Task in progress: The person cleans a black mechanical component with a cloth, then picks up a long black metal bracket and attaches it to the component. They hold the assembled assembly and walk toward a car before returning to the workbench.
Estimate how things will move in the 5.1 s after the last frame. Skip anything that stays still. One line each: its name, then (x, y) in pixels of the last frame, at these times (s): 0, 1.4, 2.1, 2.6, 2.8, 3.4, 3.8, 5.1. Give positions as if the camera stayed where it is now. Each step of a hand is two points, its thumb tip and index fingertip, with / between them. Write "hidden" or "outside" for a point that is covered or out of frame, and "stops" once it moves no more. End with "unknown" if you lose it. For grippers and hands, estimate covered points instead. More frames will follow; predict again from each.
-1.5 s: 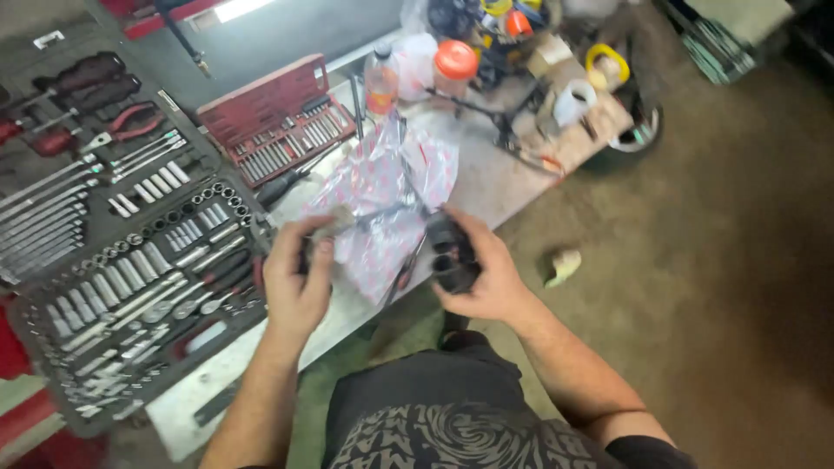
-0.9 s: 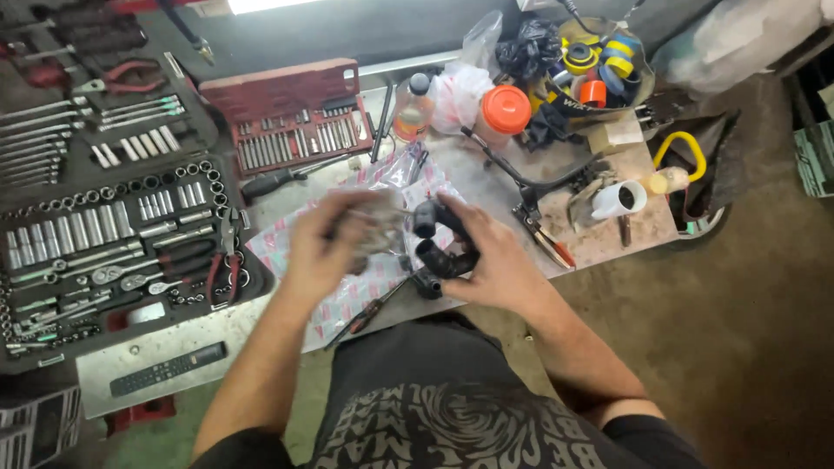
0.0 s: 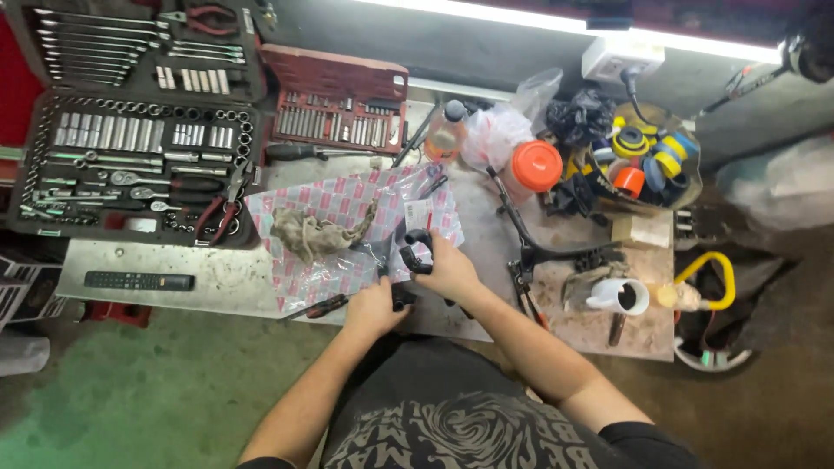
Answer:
black plastic mechanical component with ports: (417, 251) (404, 230) (401, 247) (389, 253) (383, 225) (380, 250) (375, 245) (388, 236)
dirty beige cloth: (317, 233) (332, 225) (350, 249) (297, 220) (368, 230) (280, 191) (244, 218) (305, 246)
left hand: (409, 308)/(386, 291) (325, 240)/(317, 229) (382, 234)/(364, 235) (294, 181)/(317, 194) (378, 276)/(399, 242) (279, 150)/(305, 144) (286, 211)/(279, 188) (345, 249)/(356, 241)
right hand: (412, 278)/(429, 231) (377, 246)/(413, 213) (369, 276)/(393, 229) (390, 260)/(423, 225) (394, 224)/(395, 210) (410, 232)/(386, 218) (323, 278)/(375, 224) (350, 262)/(409, 215)

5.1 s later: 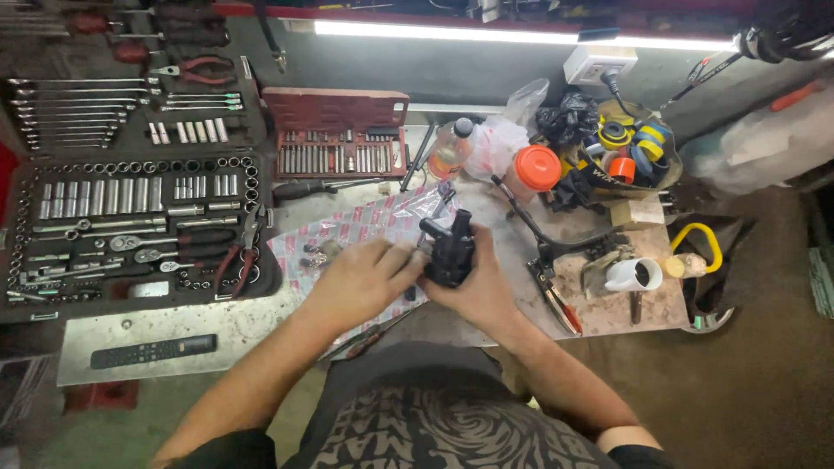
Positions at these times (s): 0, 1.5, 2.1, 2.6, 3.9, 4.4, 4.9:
black plastic mechanical component with ports: (448, 251) (453, 254) (426, 255) (435, 250) (461, 231) (472, 233) (459, 240)
dirty beige cloth: (397, 271) (377, 277) stops
small black-handled brush: hidden (348, 307) (371, 266) (377, 264) hidden (378, 211) (327, 217)
left hand: (406, 272)/(417, 262) (361, 314)/(350, 304) (390, 249)/(397, 248) (404, 251)/(390, 230) (430, 236)/(422, 231) (361, 218)/(380, 211) (420, 239)/(410, 241)
right hand: (418, 284)/(461, 229) (431, 317)/(444, 228) (437, 296)/(436, 208) (433, 283)/(445, 236) (455, 239)/(476, 221) (465, 247)/(494, 224) (499, 221)/(488, 217)

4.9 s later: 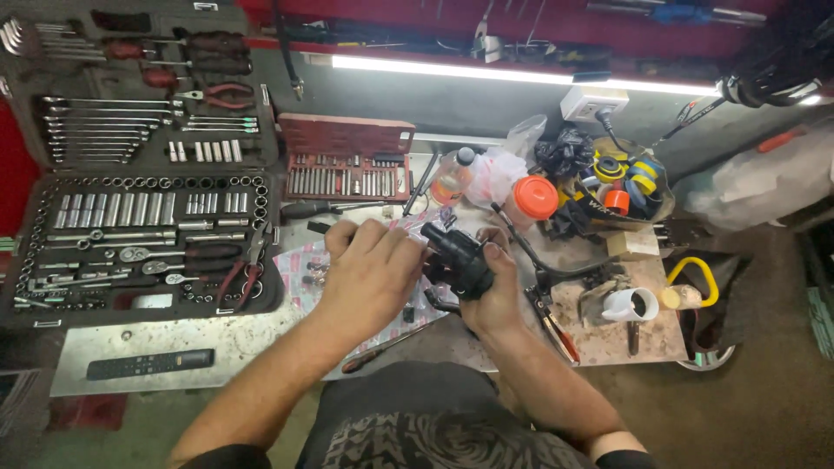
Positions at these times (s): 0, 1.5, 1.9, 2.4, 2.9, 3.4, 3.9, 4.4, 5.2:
black plastic mechanical component with ports: (457, 261) (450, 258) (453, 259) (451, 271) (450, 263) (463, 250) (469, 246) (467, 250) (473, 254)
small black-handled brush: (334, 232) (347, 218) (389, 224) (337, 223) (379, 241) (420, 259) (426, 272) (427, 271) (428, 281)
left hand: (420, 257)/(411, 258) (423, 249)/(420, 249) (391, 231)/(382, 226) (420, 247)/(414, 249) (432, 260)/(421, 260) (442, 257)/(433, 254) (447, 273)/(435, 271) (451, 269)/(438, 269) (445, 284)/(425, 278)
right hand: (496, 243)/(486, 239) (478, 242)/(468, 241) (477, 241)/(469, 237) (481, 256)/(476, 249) (484, 249)/(471, 248) (501, 244)/(492, 239) (502, 242)/(488, 234) (498, 244)/(489, 236) (505, 253)/(495, 245)

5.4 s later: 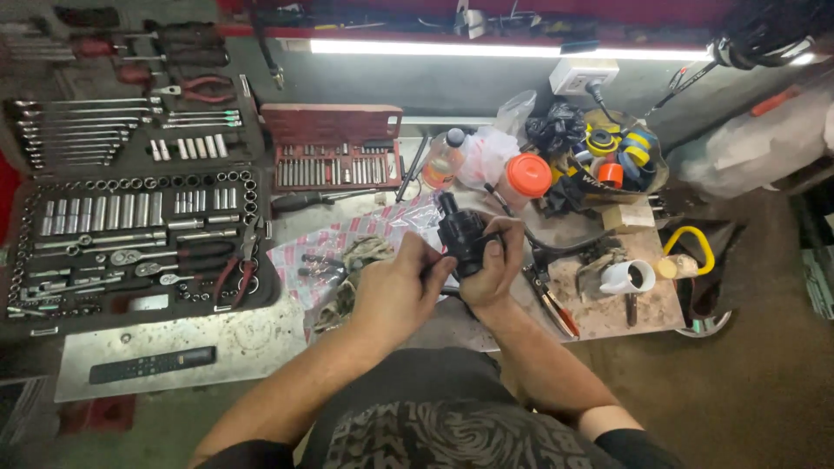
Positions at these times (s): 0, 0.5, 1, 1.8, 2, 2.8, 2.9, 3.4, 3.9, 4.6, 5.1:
black plastic mechanical component with ports: (465, 236) (463, 235) (474, 249) (466, 251) (462, 249) (466, 245) (480, 244) (462, 268) (458, 261) (450, 264) (429, 272)
small black-handled brush: (429, 266) (417, 270) (411, 265) (338, 226) (409, 245) (405, 261) (396, 260) (336, 216) (332, 204) (402, 235) (382, 235)
left hand: (450, 264)/(430, 262) (434, 274)/(413, 273) (431, 263)/(415, 259) (442, 250)/(421, 241) (434, 245)/(412, 234) (429, 254)/(410, 258) (414, 259)/(397, 264) (426, 262)/(410, 254) (422, 256)/(405, 243) (424, 244)/(422, 231) (404, 258)/(391, 203)
right hand: (490, 236)/(481, 230) (494, 230)/(476, 229) (519, 228)/(493, 235) (498, 226)/(483, 228) (498, 229)/(484, 231) (500, 258)/(493, 246) (510, 256)/(507, 244) (482, 269)/(478, 258) (484, 257)/(478, 251) (487, 267)/(472, 238) (458, 268)/(437, 256)

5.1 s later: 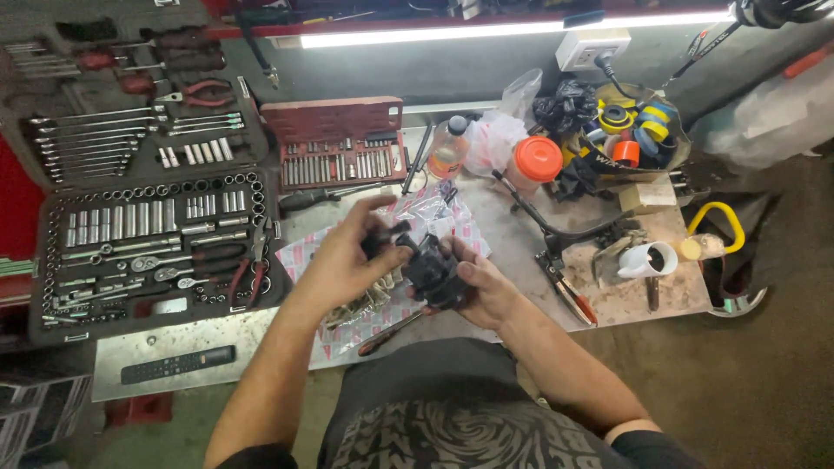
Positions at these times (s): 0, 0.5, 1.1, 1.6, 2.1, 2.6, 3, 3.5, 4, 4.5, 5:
black plastic mechanical component with ports: (433, 271) (436, 254) (436, 247) (444, 250) (451, 239) (463, 243) (453, 260) (435, 270) (446, 264) (454, 262) (474, 281)
small black-handled brush: (383, 236) (315, 258) hidden hidden (397, 242) (381, 248) (316, 263) (389, 255) (393, 253) (306, 284) hidden
left hand: (406, 258)/(391, 203) (412, 264)/(405, 265) (411, 251)/(397, 258) (420, 242)/(408, 244) (395, 251)/(383, 256) (378, 256)/(376, 254) (408, 260)/(400, 261) (424, 267)/(410, 238) (428, 272)/(413, 242) (315, 291)/(309, 286) (293, 302)/(294, 291)
right hand: (461, 266)/(441, 253) (444, 257)/(452, 239) (429, 260)/(452, 236) (425, 273)/(463, 242) (432, 265)/(475, 238) (443, 276)/(492, 246) (425, 297)/(482, 261) (403, 316)/(459, 261) (442, 290)/(443, 235) (475, 266)/(442, 266) (508, 292)/(460, 284)

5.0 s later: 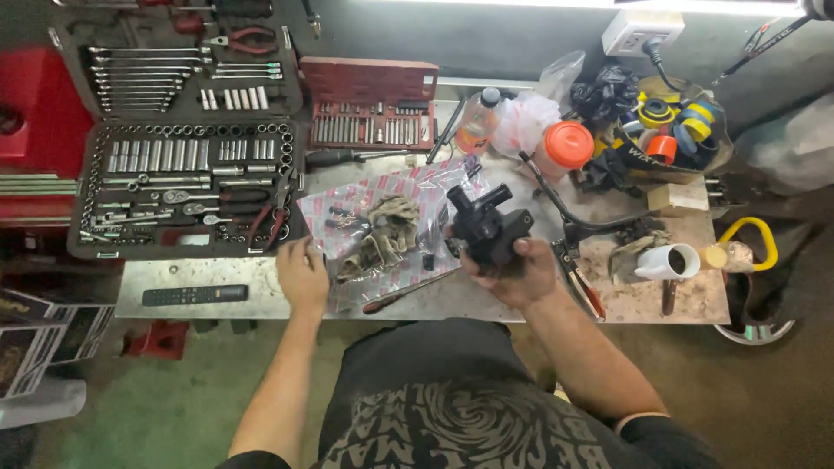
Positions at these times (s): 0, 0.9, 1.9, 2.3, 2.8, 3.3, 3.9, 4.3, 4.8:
black plastic mechanical component with ports: (487, 229) (536, 276) (373, 381) (288, 414) (327, 377) (394, 330) (437, 304) (432, 325) (374, 348)
dirty beige cloth: (379, 237) (389, 318) (343, 356) (265, 413) (284, 382) (335, 331) (413, 295) (412, 329) (355, 355)
left hand: (309, 250)/(311, 239) (379, 320)/(364, 294) (319, 358)/(312, 365) (253, 408)/(255, 402) (255, 399)/(279, 410) (326, 344)/(320, 315) (418, 294)/(396, 296) (414, 329)/(394, 324) (343, 342)/(332, 350)
right hand: (520, 243)/(473, 231) (565, 299)/(513, 244) (371, 424)/(331, 308) (314, 410)/(235, 389) (336, 423)/(300, 370) (410, 371)/(362, 319) (441, 356)/(431, 312) (435, 369)/(444, 311) (386, 394)/(390, 328)

